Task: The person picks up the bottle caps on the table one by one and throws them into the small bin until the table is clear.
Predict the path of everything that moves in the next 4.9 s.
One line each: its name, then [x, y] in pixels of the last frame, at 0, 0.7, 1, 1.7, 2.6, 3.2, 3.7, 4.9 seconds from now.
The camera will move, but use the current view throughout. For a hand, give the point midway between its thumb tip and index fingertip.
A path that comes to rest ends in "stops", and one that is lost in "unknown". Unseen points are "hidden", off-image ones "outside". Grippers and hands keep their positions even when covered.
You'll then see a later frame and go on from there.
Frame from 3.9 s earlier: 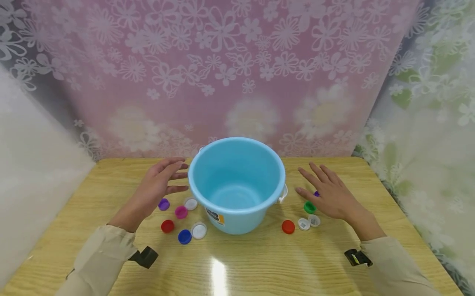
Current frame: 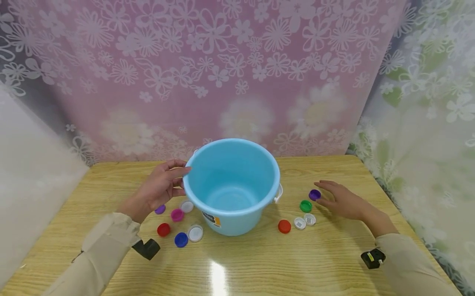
dark purple bottle cap: [315, 195] [315, 195] [316, 195] [315, 194] [315, 195] [316, 189] [312, 175] [273, 155]
right hand: [320, 192] [314, 194] [315, 195] [315, 196] [316, 196] [317, 188] [312, 174] [273, 157]

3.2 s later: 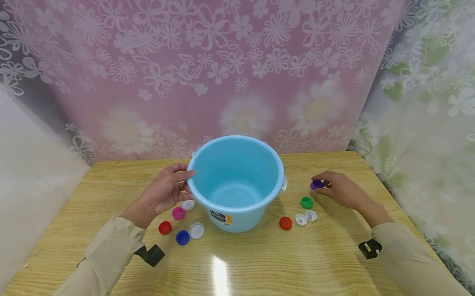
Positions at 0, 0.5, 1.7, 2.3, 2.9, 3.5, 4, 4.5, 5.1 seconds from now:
dark purple bottle cap: [317, 185] [313, 171] [273, 152] [250, 162] [240, 169] [238, 175] [239, 179] [238, 182] [244, 203]
right hand: [318, 185] [313, 170] [274, 154] [250, 165] [240, 171] [239, 178] [239, 182] [240, 181] [249, 165]

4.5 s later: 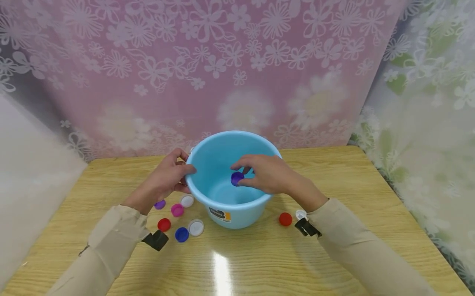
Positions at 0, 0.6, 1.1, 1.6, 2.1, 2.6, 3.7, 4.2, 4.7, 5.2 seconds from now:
dark purple bottle cap: [237, 178] [243, 200] stops
green bottle cap: [307, 199] [307, 199] [307, 199] [307, 199] [308, 198] [307, 197] [307, 198] [308, 192] [310, 169] [300, 146]
right hand: [240, 177] [248, 161] [296, 149] [306, 184] [307, 198] [307, 198] [307, 198] [309, 190] [312, 167] [303, 146]

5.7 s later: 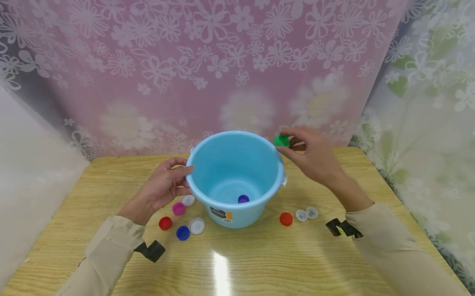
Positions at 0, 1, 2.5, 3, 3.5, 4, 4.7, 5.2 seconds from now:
green bottle cap: [281, 141] [243, 155] [239, 169] [238, 175] [219, 191] stops
right hand: [283, 141] [245, 157] [241, 171] [241, 171] [242, 167] [262, 155] [313, 170] [315, 200]

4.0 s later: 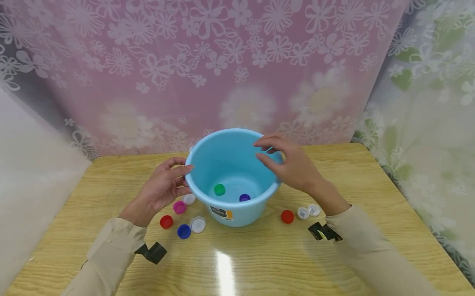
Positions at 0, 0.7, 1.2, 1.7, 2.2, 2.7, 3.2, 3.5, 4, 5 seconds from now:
translucent white bottle cap: [314, 210] [314, 210] [314, 210] [314, 210] [314, 211] [314, 211] [316, 205] [317, 198] [318, 172] [292, 147]
right hand: [262, 153] [314, 167] [317, 198] [314, 212] [315, 212] [315, 212] [317, 205] [319, 198] [320, 172] [294, 146]

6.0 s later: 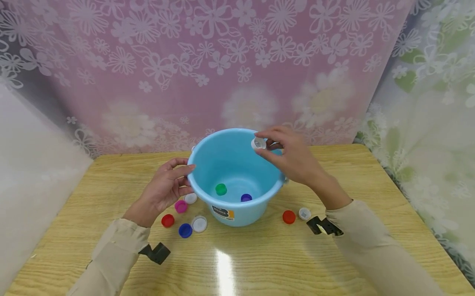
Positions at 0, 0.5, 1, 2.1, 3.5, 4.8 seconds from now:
translucent white bottle cap: [258, 143] [246, 151] [237, 152] [236, 160] [254, 186] [254, 186]
right hand: [261, 145] [248, 151] [240, 152] [237, 161] [238, 165] [252, 154]

